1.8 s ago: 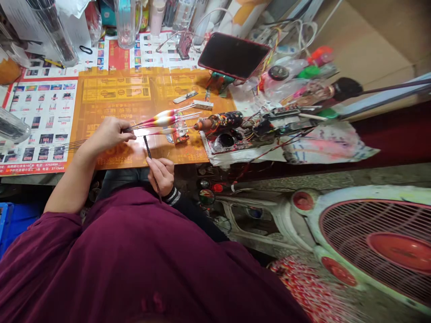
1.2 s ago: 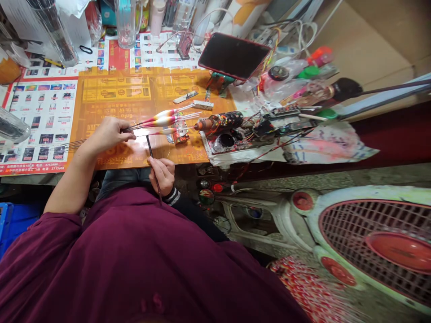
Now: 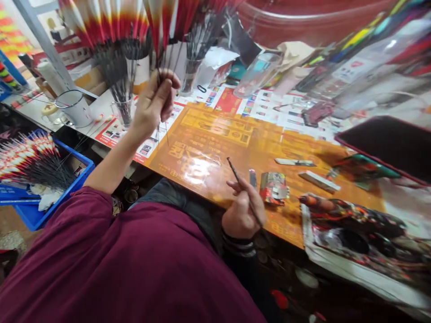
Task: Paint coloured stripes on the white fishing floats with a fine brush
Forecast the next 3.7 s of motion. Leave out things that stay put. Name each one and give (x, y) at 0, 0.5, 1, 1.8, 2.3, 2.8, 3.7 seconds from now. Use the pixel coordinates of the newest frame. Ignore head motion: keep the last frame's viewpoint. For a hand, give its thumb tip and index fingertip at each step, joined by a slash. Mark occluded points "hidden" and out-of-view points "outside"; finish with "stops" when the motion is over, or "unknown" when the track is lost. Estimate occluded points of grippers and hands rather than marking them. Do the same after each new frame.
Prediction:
fine dark paintbrush: (248, 199) (258, 197) (257, 197) (256, 197) (256, 198) (257, 199) (245, 187)
bunch of red and white floats: (165, 18) (178, 31) outside outside outside outside hidden
left hand: (171, 82)/(180, 86) (172, 105)/(180, 114) (91, 31)/(111, 52) (99, 57)/(106, 74) (133, 72)/(131, 74) (131, 69)/(124, 67) (160, 156)/(160, 157)
right hand: (243, 191)/(238, 181) (250, 187)/(243, 180) (249, 185)/(243, 178) (248, 186)/(242, 179) (247, 185)/(242, 179) (248, 187)/(243, 180) (245, 193)/(241, 184)

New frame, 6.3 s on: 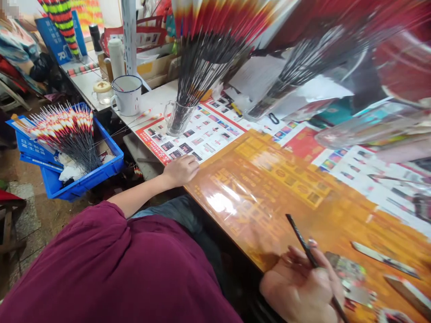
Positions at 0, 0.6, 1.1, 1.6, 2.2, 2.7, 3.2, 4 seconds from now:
fine dark paintbrush: (317, 267) (329, 286) (328, 283) (327, 281) (329, 276) (336, 277) (336, 273) (332, 276)
white float with red ends: (145, 114) (145, 114) (147, 109) (140, 105) (183, 129) (235, 157) (272, 172) (271, 177)
white float with red ends: (153, 119) (153, 119) (152, 112) (145, 108) (187, 136) (234, 168) (266, 183) (266, 183)
left hand: (198, 168)/(195, 169) (140, 118)/(135, 122) (136, 121)/(130, 120) (119, 125)/(120, 128) (146, 146)/(145, 147) (188, 151)/(185, 152) (217, 159)/(215, 159) (220, 161)/(217, 160)
right hand: (310, 268)/(313, 250) (316, 266)/(314, 251) (318, 265)/(313, 249) (318, 265)/(312, 248) (326, 264)/(314, 247) (338, 268)/(327, 251) (347, 272)/(327, 249) (329, 268)/(329, 251)

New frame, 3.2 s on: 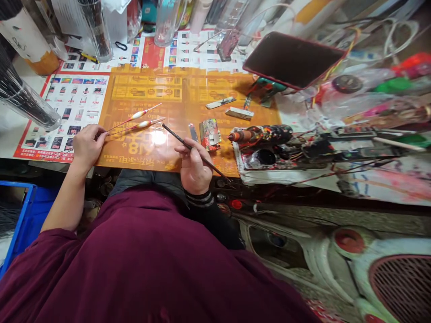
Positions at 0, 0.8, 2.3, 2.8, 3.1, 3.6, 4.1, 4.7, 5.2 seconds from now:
fine dark paintbrush: (194, 153) (192, 157) (189, 159) (181, 167) (189, 171) (182, 174) (177, 173) stops
white float with red ends: (138, 115) (142, 118) (142, 118) (180, 120) (193, 127) (197, 130) (198, 134) stops
white float with red ends: (144, 124) (147, 123) (147, 124) (145, 115) stops
left hand: (106, 134)/(104, 136) (110, 133)/(108, 135) (110, 134)/(108, 135) (138, 127)/(133, 129) (153, 129)/(148, 131) (159, 132)/(153, 137) (160, 135)/(153, 140) stops
right hand: (194, 149)/(185, 141) (189, 154)/(183, 144) (184, 158)/(179, 145) (178, 169)/(176, 155) (183, 175)/(184, 160) (176, 174)/(175, 160) (173, 174)/(171, 160) stops

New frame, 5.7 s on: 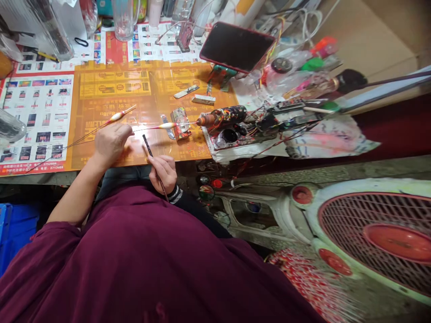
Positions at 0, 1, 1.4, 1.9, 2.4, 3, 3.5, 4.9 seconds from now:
white float with red ends: (167, 126) (147, 105) (152, 103) (163, 105) (171, 109) (175, 112) stops
white float with red ends: (116, 117) (142, 119) (147, 120) (157, 120) (164, 121) (168, 126) stops
left hand: (130, 131)/(130, 135) (112, 130)/(111, 131) (116, 129)/(114, 130) (126, 127)/(124, 129) (136, 125)/(133, 128) (135, 131)/(135, 133) stops

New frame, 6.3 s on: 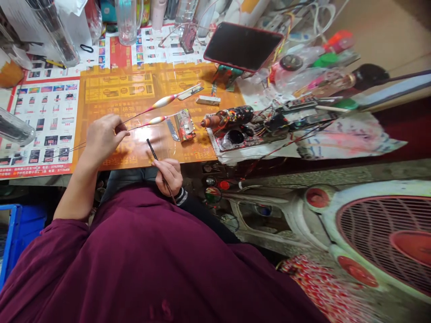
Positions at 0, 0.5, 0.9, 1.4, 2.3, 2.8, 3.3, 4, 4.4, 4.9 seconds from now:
fine dark paintbrush: (162, 171) (162, 172) (161, 172) (164, 178) (164, 182) (164, 181) (165, 183) (164, 185) (173, 158) (181, 165)
white float with red ends: (164, 101) (158, 104) (155, 104) outside outside hidden hidden hidden hidden hidden
white float with red ends: (156, 120) (151, 119) (147, 113) outside outside hidden hidden hidden hidden hidden
left hand: (126, 133)/(123, 134) (123, 132)/(120, 136) (119, 130)/(120, 133) (10, 118)/(42, 117) outside outside (43, 143)/(45, 150) (88, 154)/(89, 159) (73, 149)/(72, 156) outside
right hand: (159, 172)/(154, 161) (159, 172)/(151, 163) (159, 172)/(152, 163) (160, 175)/(154, 167) (161, 177)/(154, 171) (160, 175)/(154, 171) (161, 175)/(156, 171) (154, 178)/(146, 168) (174, 157)/(165, 151) (177, 167)/(173, 157)

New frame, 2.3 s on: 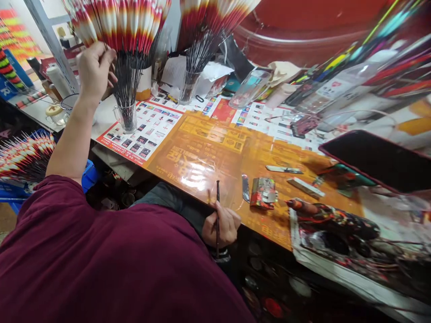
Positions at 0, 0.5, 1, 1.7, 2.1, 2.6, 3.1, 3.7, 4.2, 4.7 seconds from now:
fine dark paintbrush: (218, 220) (217, 219) (218, 221) (220, 220) (243, 206) (246, 218) (238, 213) (240, 211) (251, 227) (247, 218)
red, yellow and white float: hidden hidden hidden hidden hidden hidden hidden hidden (149, 141) (202, 156)
red, yellow and white float: hidden hidden hidden hidden hidden hidden hidden hidden (152, 143) (202, 160)
left hand: (118, 44)/(114, 61) (128, 88)/(125, 91) (143, 129)/(140, 134) (161, 155)/(157, 158) (158, 144)/(151, 149) (108, 119)/(106, 123) (71, 111)/(56, 106) (7, 87)/(7, 87) (119, 138)/(121, 142) (174, 150)/(174, 152)
right hand: (215, 213)/(216, 203) (214, 211)/(216, 203) (214, 212)/(217, 204) (212, 208)/(208, 194) (245, 205)/(237, 194) (241, 217)/(239, 206) (238, 212)/(236, 201) (237, 214)/(236, 199) (244, 214)/(238, 204) (245, 211)/(238, 200)

